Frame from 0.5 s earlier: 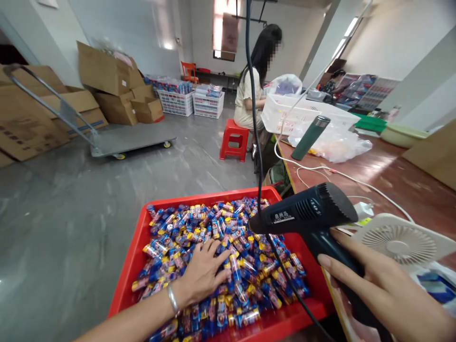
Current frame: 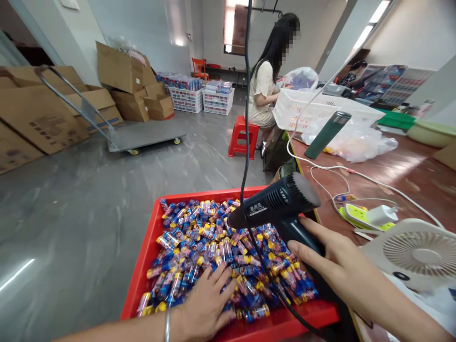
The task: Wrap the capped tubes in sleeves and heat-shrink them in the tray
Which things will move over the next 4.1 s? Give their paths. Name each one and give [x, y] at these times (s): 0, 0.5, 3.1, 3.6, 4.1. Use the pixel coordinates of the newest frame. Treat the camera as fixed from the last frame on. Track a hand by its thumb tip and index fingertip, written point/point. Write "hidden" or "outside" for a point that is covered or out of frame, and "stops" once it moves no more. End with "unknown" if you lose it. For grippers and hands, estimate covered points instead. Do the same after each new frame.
black hair dryer: [278, 204] [240, 230] hidden hidden [328, 199]
left hand: [233, 315]/[240, 281] outside [242, 208]/[241, 203] [247, 223]/[246, 211] [250, 254]/[253, 235]
right hand: [291, 238]/[286, 224] [267, 274]/[264, 240] unknown

